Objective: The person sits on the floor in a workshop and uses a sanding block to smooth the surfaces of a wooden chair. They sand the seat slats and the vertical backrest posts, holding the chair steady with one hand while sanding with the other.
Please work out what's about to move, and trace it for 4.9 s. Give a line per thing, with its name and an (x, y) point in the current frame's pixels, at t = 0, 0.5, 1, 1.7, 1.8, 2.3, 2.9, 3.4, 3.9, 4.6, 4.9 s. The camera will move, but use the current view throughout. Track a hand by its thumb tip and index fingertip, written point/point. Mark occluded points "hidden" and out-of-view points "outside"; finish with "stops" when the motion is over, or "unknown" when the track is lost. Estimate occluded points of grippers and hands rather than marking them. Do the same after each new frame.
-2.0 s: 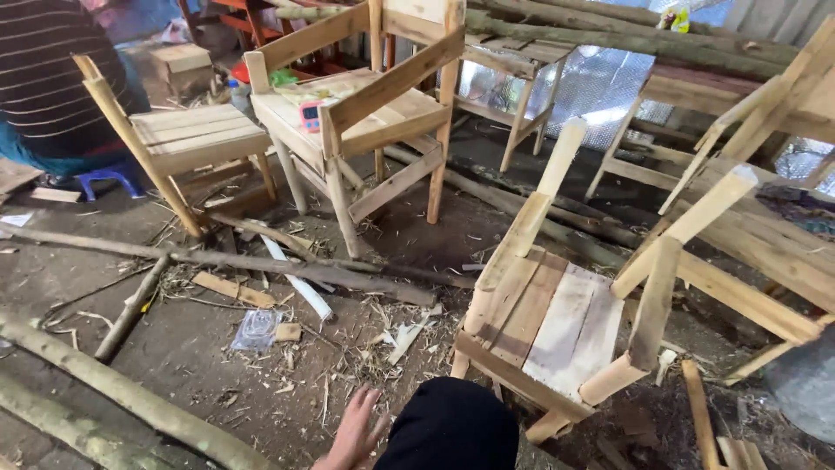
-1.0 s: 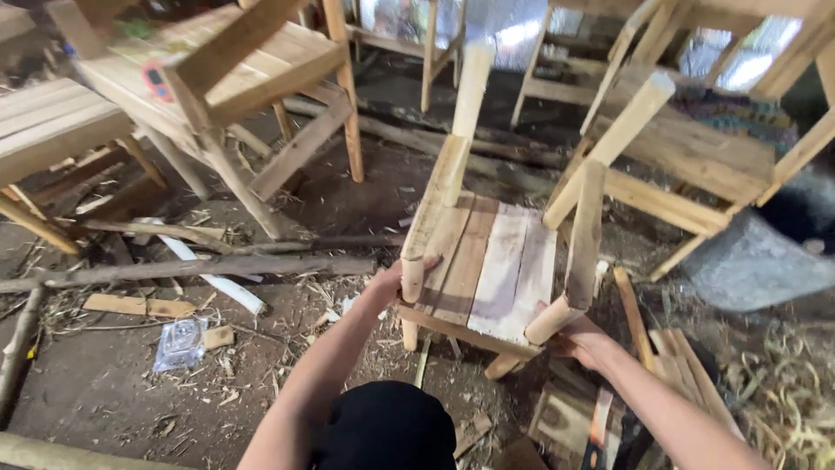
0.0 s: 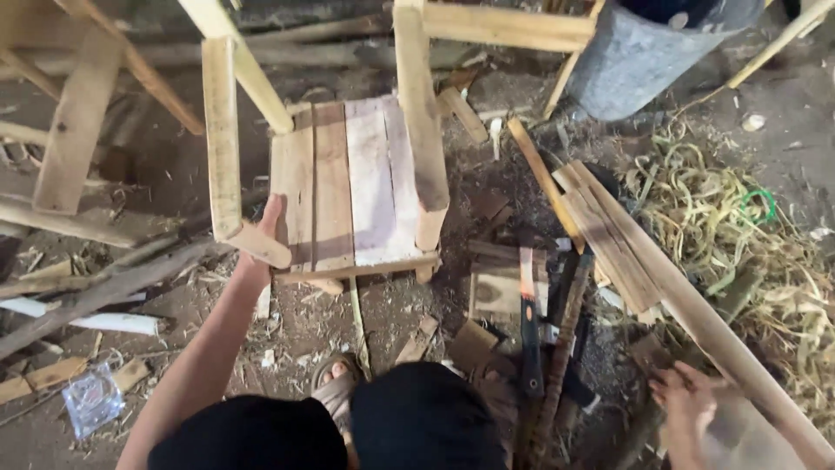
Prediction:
small wooden armchair with bare back posts: (346, 180) (331, 186) (338, 181) (338, 176) (333, 175) (343, 167) (351, 164) (351, 164) (351, 164) (375, 153) (379, 156)
sandpaper piece, dark red with tan back: (472, 345) (472, 345) (472, 345) (472, 345) (472, 345) (472, 345) (472, 345) (472, 345) (458, 313) (431, 238) (444, 208)
left hand: (256, 253)/(252, 201) (292, 206)/(277, 211) (277, 160)/(275, 191) (280, 149)/(277, 170) (284, 155)/(282, 174) (272, 243)/(271, 227) (321, 314)/(315, 300) (480, 339)/(464, 316) (466, 294)/(469, 293) (317, 256)/(254, 228) (322, 252)/(271, 223)
right hand: (661, 358)/(669, 343) (504, 208)/(508, 205) (532, 207)/(531, 216) (514, 207)/(515, 187) (548, 226)/(547, 207) (591, 423)/(585, 425) outside unknown

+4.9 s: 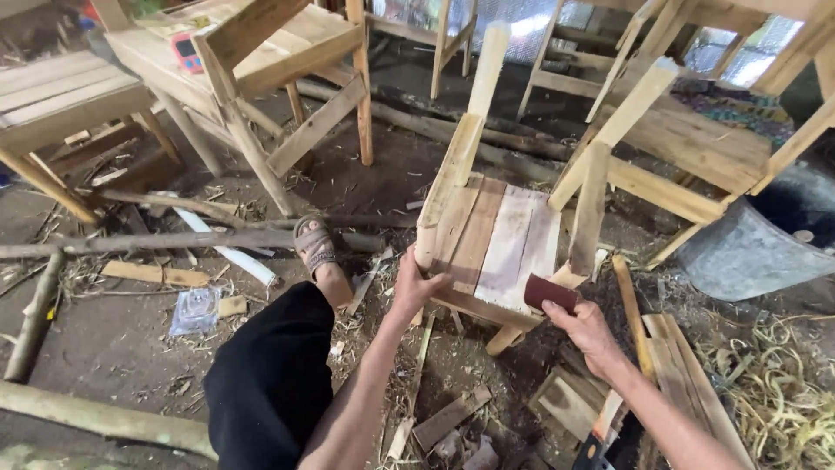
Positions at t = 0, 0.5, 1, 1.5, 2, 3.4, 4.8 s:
sandpaper piece, dark red with tan back: (551, 295) (579, 293) (555, 314) (518, 291) (523, 297) (508, 297) (494, 273)
left hand: (453, 279)/(423, 244) (459, 284)/(432, 253) (456, 209)/(465, 199) (488, 136)/(458, 153) (489, 128)/(477, 138) (473, 136)/(457, 116) (452, 288)/(453, 277)
right hand: (550, 310)/(552, 314) (574, 305)/(575, 303) (558, 326)/(565, 334) (521, 308)/(537, 318) (524, 313)/(555, 323) (511, 312)/(528, 310) (504, 299)/(497, 271)

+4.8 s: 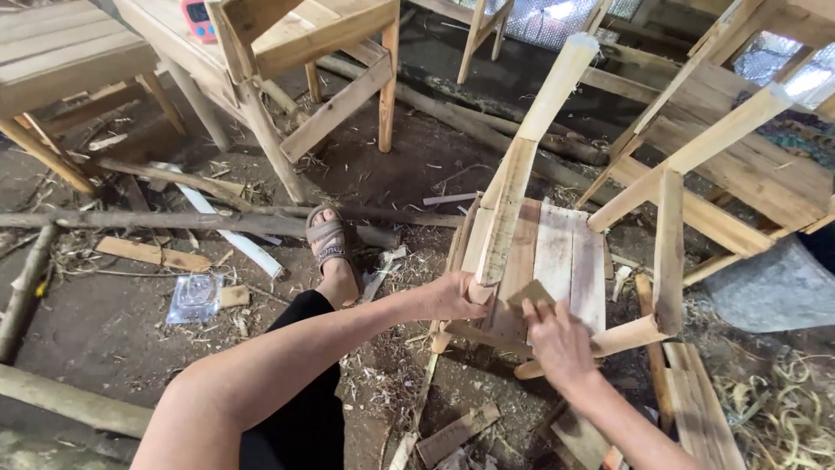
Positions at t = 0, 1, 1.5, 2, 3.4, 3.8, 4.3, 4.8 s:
small wooden armchair with bare back posts: (541, 265) (544, 264) (546, 264) (541, 268) (554, 288) (554, 279) stops
sandpaper piece, dark red with tan back: (531, 302) (537, 296) (536, 285) (614, 320) (621, 354) (514, 320) (513, 305) (517, 271)
left hand: (488, 320)/(490, 308) (488, 322)/(487, 308) (494, 322)/(489, 307) (479, 313)/(485, 305) (497, 349)/(468, 276) (490, 358)/(463, 296) (486, 348)/(460, 293) (480, 344)/(461, 299)
right hand: (537, 330)/(532, 298) (553, 324)/(537, 294) (545, 320)/(532, 292) (623, 342)/(618, 348) (623, 361)/(627, 361) (525, 342)/(510, 326) (517, 323)/(503, 312) (517, 301)/(513, 310)

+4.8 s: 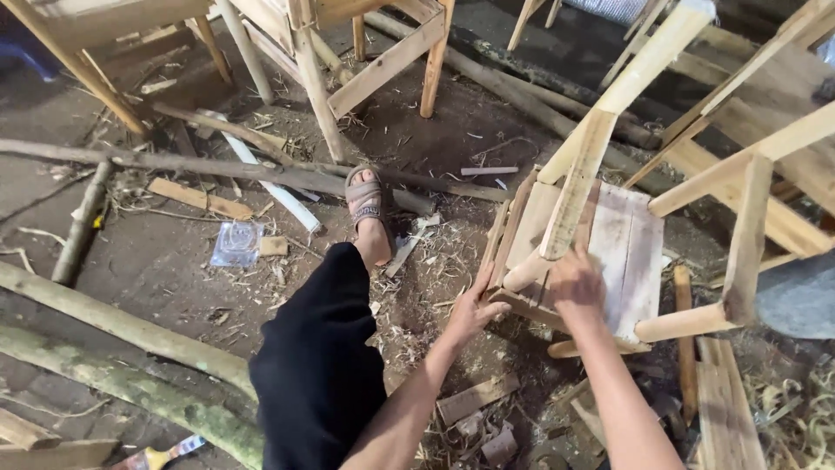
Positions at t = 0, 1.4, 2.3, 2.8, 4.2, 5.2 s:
sandpaper piece, dark red with tan back: (558, 245) (592, 209) (617, 258) (628, 263) (648, 339) (629, 313)
left hand: (512, 313)/(497, 268) (511, 306)/(493, 261) (511, 304)/(494, 262) (511, 312)/(496, 266) (502, 313)/(498, 288) (550, 315)/(539, 292)
right hand: (554, 275)/(549, 284) (575, 237)/(573, 220) (609, 271)/(617, 253) (619, 287)/(624, 264) (665, 348)/(666, 340) (624, 347)/(620, 332)

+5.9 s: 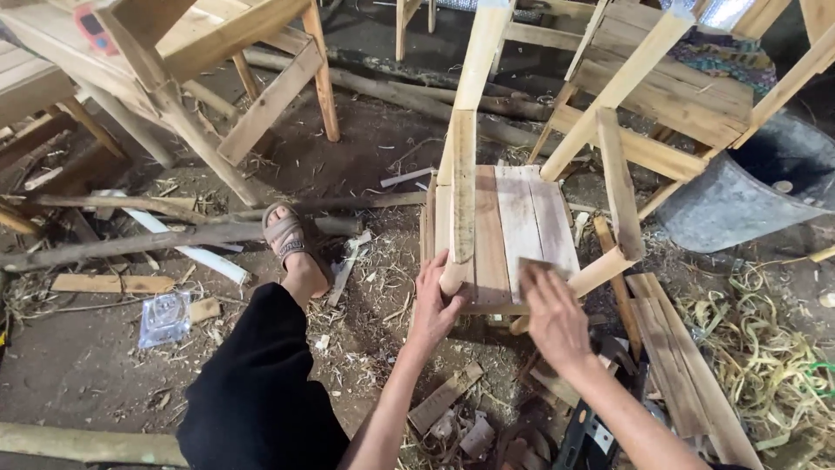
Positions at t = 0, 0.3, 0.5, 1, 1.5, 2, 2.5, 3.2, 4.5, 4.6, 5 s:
sandpaper piece, dark red with tan back: (536, 275) (525, 284) (494, 303) (539, 286) (513, 300) (534, 278) (509, 283) (508, 269) (485, 324) (488, 318) (549, 266)
left hand: (468, 298)/(457, 276) (467, 296)/(458, 274) (459, 295)/(456, 265) (467, 295)/(459, 274) (468, 292)/(454, 263) (468, 294)/(430, 254) (463, 299)/(428, 252) (465, 305)/(425, 255) (436, 282)/(426, 261) stops
right hand: (532, 306)/(515, 284) (534, 310)/(513, 284) (501, 318)/(482, 323) (546, 324)/(526, 290) (527, 336)/(514, 303) (534, 303)/(521, 271) (514, 316)/(502, 283) (498, 300)/(488, 275) (507, 329)/(487, 316) (501, 336)/(475, 324) (551, 268)/(535, 257)

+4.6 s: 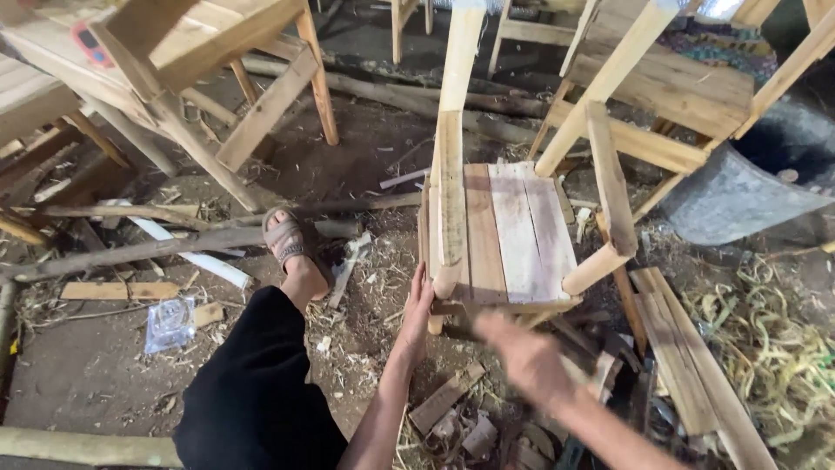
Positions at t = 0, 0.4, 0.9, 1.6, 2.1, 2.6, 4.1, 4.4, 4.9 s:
small wooden armchair with bare back posts: (498, 231) (499, 234) (496, 244) (478, 243) (475, 239) (482, 237) (499, 234) (497, 234) (491, 238)
sandpaper piece, dark red with tan back: (485, 319) (544, 264) (446, 202) (459, 201) (462, 176) (451, 156) (505, 204) (470, 209) (461, 193)
left hand: (432, 283)/(423, 261) (434, 277)/(422, 258) (430, 248)/(443, 220) (432, 197)/(457, 219) (436, 193)/(458, 221) (431, 196)/(460, 216) (435, 181)/(473, 198) (430, 188)/(469, 199) (446, 161)/(460, 168)
right hand: (499, 337)/(472, 325) (546, 266)/(530, 256) (499, 214)/(438, 193) (505, 215)/(450, 189) (501, 196)/(453, 162) (500, 173)/(442, 140) (549, 244)/(499, 204) (495, 239)/(461, 210) (490, 219)/(448, 213)

